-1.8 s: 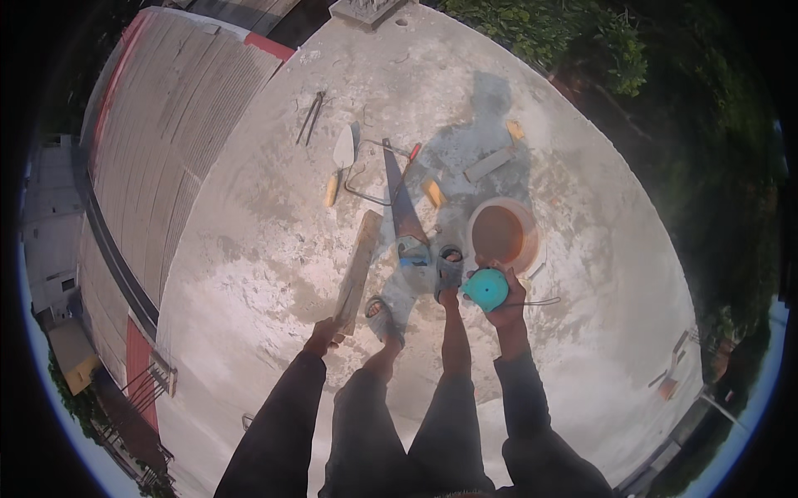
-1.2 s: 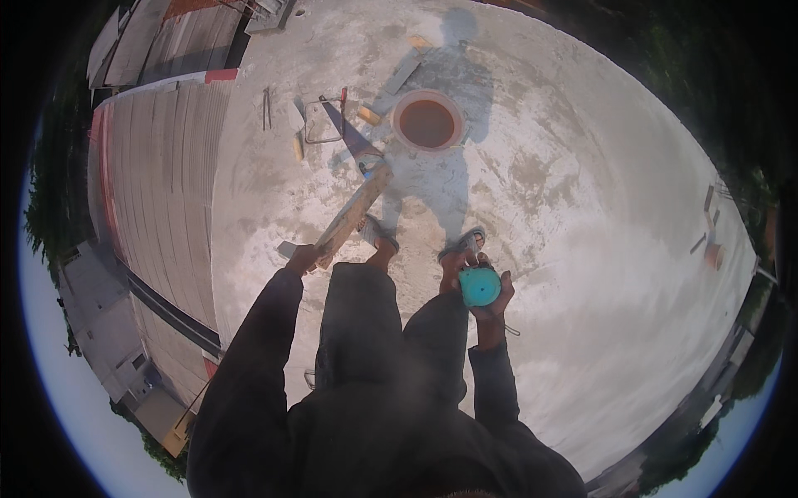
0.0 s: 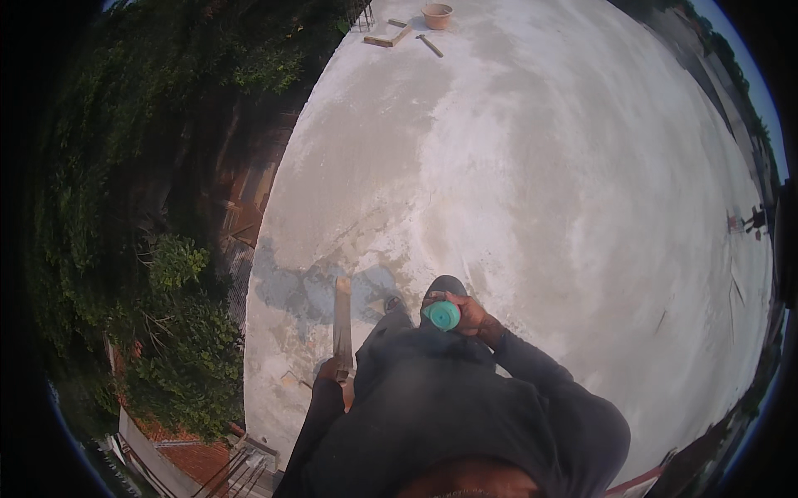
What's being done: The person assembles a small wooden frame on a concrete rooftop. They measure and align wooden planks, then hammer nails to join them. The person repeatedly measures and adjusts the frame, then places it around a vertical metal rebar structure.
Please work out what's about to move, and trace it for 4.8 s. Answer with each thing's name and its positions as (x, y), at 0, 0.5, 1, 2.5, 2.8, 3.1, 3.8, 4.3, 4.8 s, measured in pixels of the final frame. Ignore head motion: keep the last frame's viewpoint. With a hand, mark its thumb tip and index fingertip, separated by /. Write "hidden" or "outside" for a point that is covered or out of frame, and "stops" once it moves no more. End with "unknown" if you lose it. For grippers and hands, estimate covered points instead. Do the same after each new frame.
teal and pink tape measure: (443, 315) (467, 182) (481, 68) outside (427, 11) (415, 29) (415, 39) (428, 40) (428, 47)
long wooden plank: (343, 326) (333, 202) (363, 108) (424, 24) (430, 37) stops
short grey-brown wooden block: hidden hidden hidden (444, 25) (449, 35) (454, 44) stops
left hand: (338, 354)/(342, 358) (361, 206)/(361, 214) (348, 109)/(347, 119) (430, 17)/(434, 23) (440, 45)/(443, 56) (416, 55)/(414, 61) (411, 38)/(411, 42) (404, 28)/(403, 32) (368, 32)/(368, 34)
right hand: (448, 288)/(433, 295) (480, 168)/(461, 164) (493, 59)/(478, 58) outside/(439, 2) (431, 6)/(421, 13) (412, 26)/(407, 33) (413, 34)/(414, 40) (427, 47)/(426, 51) (424, 45)/(423, 48)

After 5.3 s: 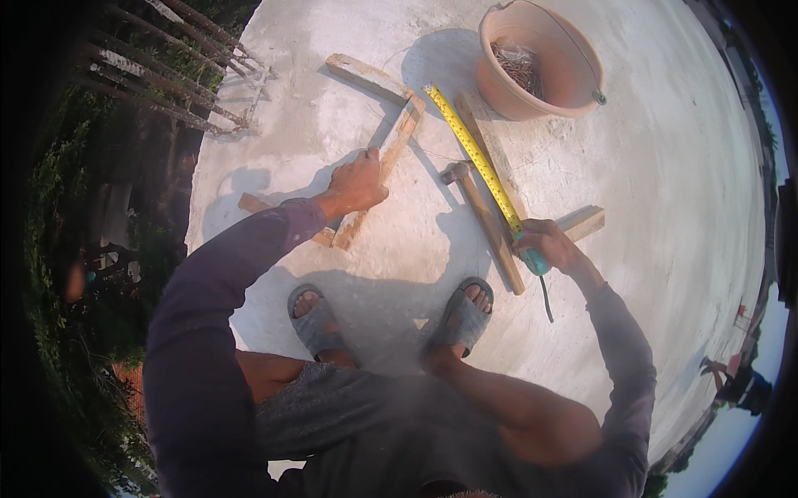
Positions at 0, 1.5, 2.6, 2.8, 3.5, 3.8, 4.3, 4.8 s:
teal and pink tape measure: (531, 255) (485, 229) (419, 303) (410, 294) (419, 289) stops
short pale wooden block: (369, 77) (396, 127) (407, 137) (409, 136) (352, 95) (353, 108) (354, 118) (379, 123)
L-shaped wooden frame piece: (382, 168) (380, 220) (374, 226) (374, 226) (383, 229) (377, 221) (398, 236) (398, 236)
left hand: (381, 187)/(371, 155) (368, 243)/(369, 213) (388, 114)/(410, 98) (391, 109)/(406, 104) (341, 89)/(360, 80) (337, 127)/(334, 99) (332, 146)/(330, 123) (378, 147)/(382, 123)
right hand: (520, 244)/(516, 242) (459, 218)/(472, 203) (414, 313)/(401, 272) (406, 299)/(390, 256) (401, 234)/(393, 208) (396, 228)/(381, 198) (481, 214)/(487, 189) (561, 258)/(555, 227)

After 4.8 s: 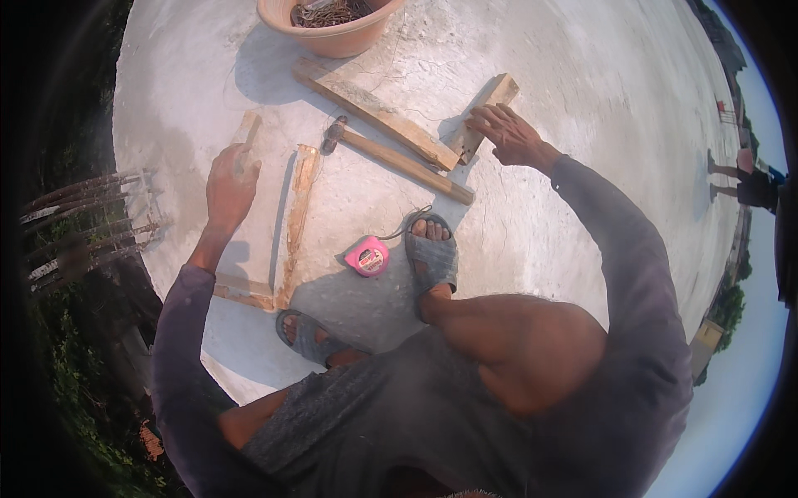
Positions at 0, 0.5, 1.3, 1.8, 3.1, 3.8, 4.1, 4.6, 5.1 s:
long wooden plank: (377, 115) (374, 118) (276, 125) (173, 177) (220, 76) (203, 105) (202, 101) (190, 95) (198, 100)
hammer with wooden handle: (399, 163) (399, 163) (399, 163) (399, 163) (408, 163) (404, 129) (519, 103) (357, 133) (346, 150)
short grey-brown wooden block: (485, 117) (492, 124) (411, 165) (506, 124) (449, 122) stops
short pale wooden block: (243, 147) (207, 199) stops
left hand: (255, 166)/(245, 145) (366, 132)/(353, 138) (280, 102)/(292, 102) (168, 167)/(177, 161) (205, 57)/(230, 52) (194, 103)/(217, 86) (199, 99)/(220, 81) (205, 91)/(223, 77) (223, 94)/(239, 79)
right hand: (497, 144)/(470, 120) (474, 159)/(452, 142) (385, 186)/(342, 138) (481, 132)/(476, 89) (402, 178)/(395, 173) (402, 182)/(413, 169) (432, 207)/(417, 149) (369, 183)/(400, 167) (365, 180)/(399, 172)

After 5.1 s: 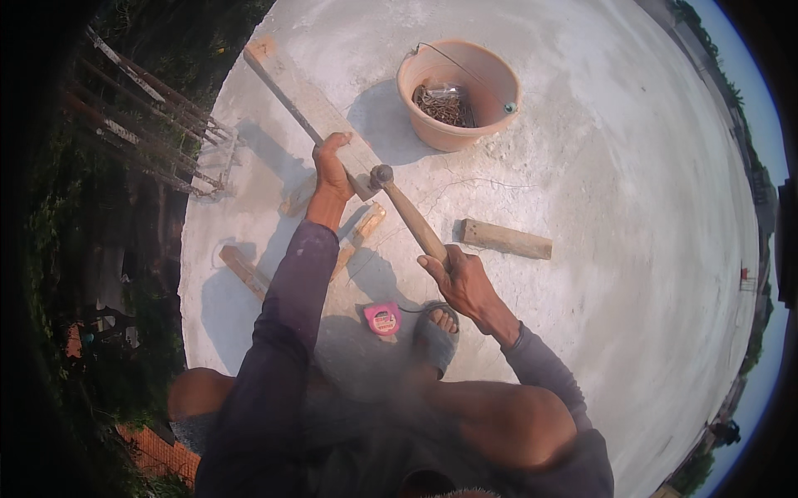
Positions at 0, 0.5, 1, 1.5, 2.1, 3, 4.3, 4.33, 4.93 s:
long wooden plank: (314, 115) (326, 124) (320, 145) (324, 154) (412, 199) (386, 238) (300, 249) (302, 249) (295, 250)
hammer with wooden handle: (415, 224) (448, 226) (460, 289) (471, 285) (485, 294) (472, 274) (410, 259) (391, 256) (387, 251)
left hand: (342, 126)/(358, 122) (347, 124)/(355, 126) (346, 143)/(326, 157) (353, 159)/(330, 165) (453, 241)/(432, 211) (399, 201)/(404, 217) (302, 244)/(292, 242) stops
right hand: (420, 253)/(444, 260) (440, 261)/(455, 274) (451, 304)/(461, 306) (462, 300)/(476, 306) (416, 182)/(428, 164) (476, 307)/(490, 284) (400, 283)/(419, 274) (397, 284)/(417, 274) (386, 276)/(408, 275)

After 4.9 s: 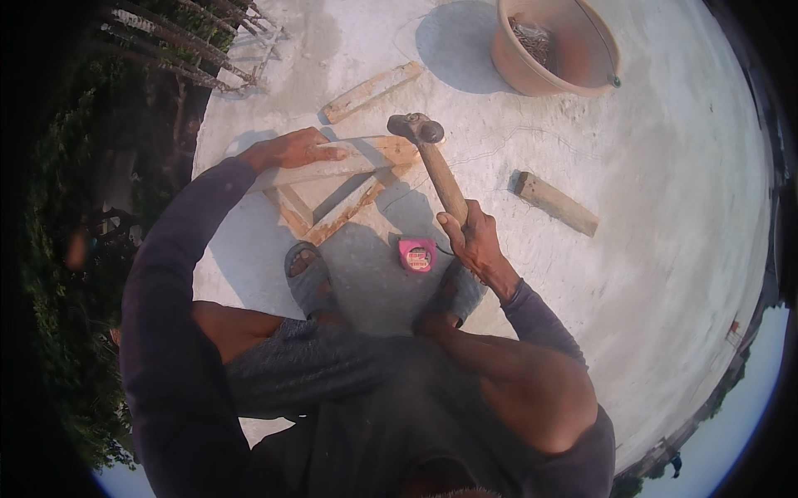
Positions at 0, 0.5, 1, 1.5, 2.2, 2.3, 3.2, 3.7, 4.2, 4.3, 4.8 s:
long wooden plank: (330, 162) (312, 147) (293, 117) (301, 102) (345, 97) (344, 97) (334, 91) (336, 89) (335, 86) (333, 80) (346, 64)
hammer with wooden handle: (445, 187) (495, 208) (518, 242) stops
short pale wooden block: (373, 91) (373, 91) (373, 91) (373, 92) (413, 70) (415, 71) (409, 127) (406, 140) (400, 138) (397, 141) (434, 66)
left hand: (340, 157)/(325, 154) (321, 150)/(319, 141) (299, 89)/(299, 86) (306, 91)/(306, 80) (337, 113)/(306, 93) (338, 135)/(306, 105) (336, 119)/(348, 126) (343, 131)/(351, 133) (341, 135)/(349, 136) (339, 136)/(344, 133) (391, 87)/(387, 89)
right hand: (435, 213)/(457, 215) (478, 235)/(495, 239) (521, 214)/(534, 197) (373, 112)/(357, 83) (410, 94)/(399, 63) (408, 94)/(394, 65) (420, 140)/(407, 120) (413, 153)/(407, 134) (400, 155)/(396, 130) (402, 185)/(396, 157) (414, 277)/(402, 246)

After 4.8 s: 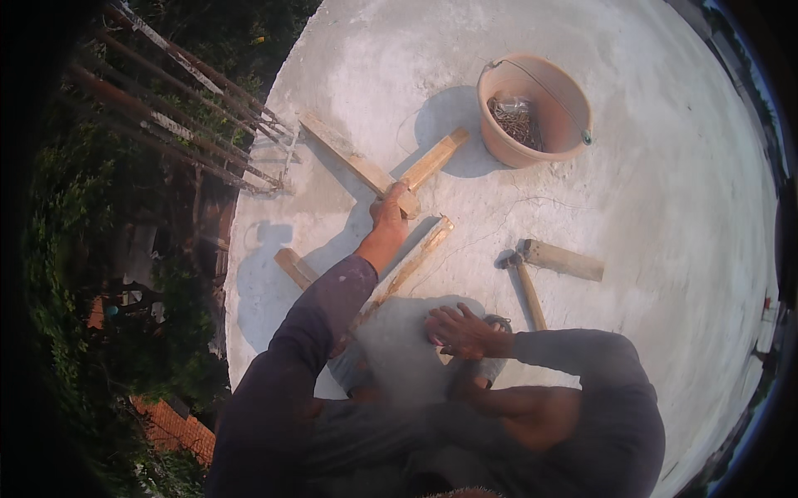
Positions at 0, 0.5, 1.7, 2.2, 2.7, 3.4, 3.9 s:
teal and pink tape measure: (435, 336) hidden (519, 266) (514, 267) (515, 260) (509, 266) (516, 253)
long wooden plank: (359, 166) (367, 178) (373, 178) (372, 183) (371, 176) stops
left hand: (400, 183)/(397, 184) (411, 200)/(393, 219) (310, 111)/(312, 114) (309, 125)/(310, 123) (379, 177)/(375, 173) (401, 189)/(392, 190) (400, 190)/(389, 187)
right hand: (442, 350)/(428, 323) (446, 350)/(418, 321) (507, 263)/(500, 260) (503, 268)/(500, 261) (502, 264)/(503, 246) (498, 267)/(494, 251) (504, 252)/(500, 237)

